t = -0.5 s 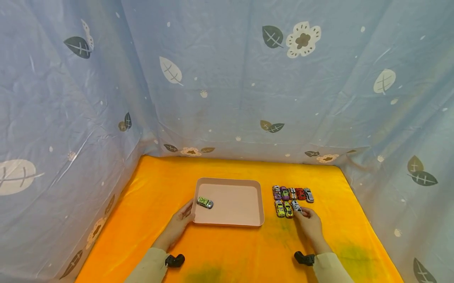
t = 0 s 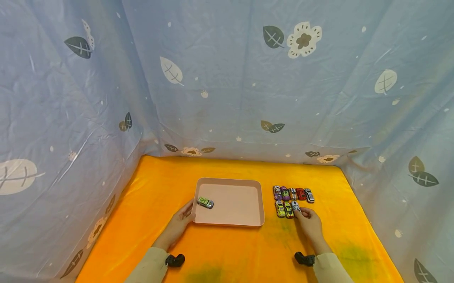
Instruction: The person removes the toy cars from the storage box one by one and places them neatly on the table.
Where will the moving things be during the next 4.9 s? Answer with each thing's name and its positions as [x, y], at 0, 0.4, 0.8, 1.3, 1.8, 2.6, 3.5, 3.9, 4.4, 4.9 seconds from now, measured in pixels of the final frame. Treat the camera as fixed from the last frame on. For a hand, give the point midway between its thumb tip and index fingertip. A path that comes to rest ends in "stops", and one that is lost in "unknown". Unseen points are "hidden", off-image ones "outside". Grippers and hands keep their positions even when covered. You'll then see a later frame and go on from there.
right hand: [301, 211] [301, 211] [304, 208] [292, 194] [271, 186] [242, 188] [220, 197] [211, 199] [206, 203] [205, 205]

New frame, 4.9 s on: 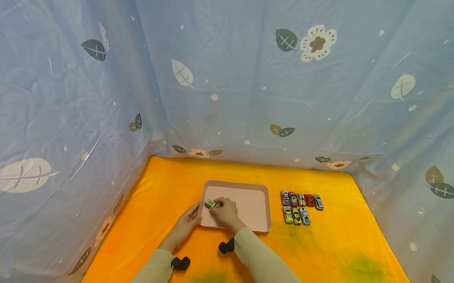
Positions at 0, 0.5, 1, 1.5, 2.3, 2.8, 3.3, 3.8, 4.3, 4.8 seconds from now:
green and silver toy car: [212, 204] [221, 198] [239, 193] [260, 191] [287, 195] [299, 197] [310, 202] [315, 209] [314, 212] [313, 212]
right hand: [212, 208] [221, 201] [239, 195] [260, 192] [290, 196] [302, 199] [314, 203] [319, 211] [318, 214] [318, 217]

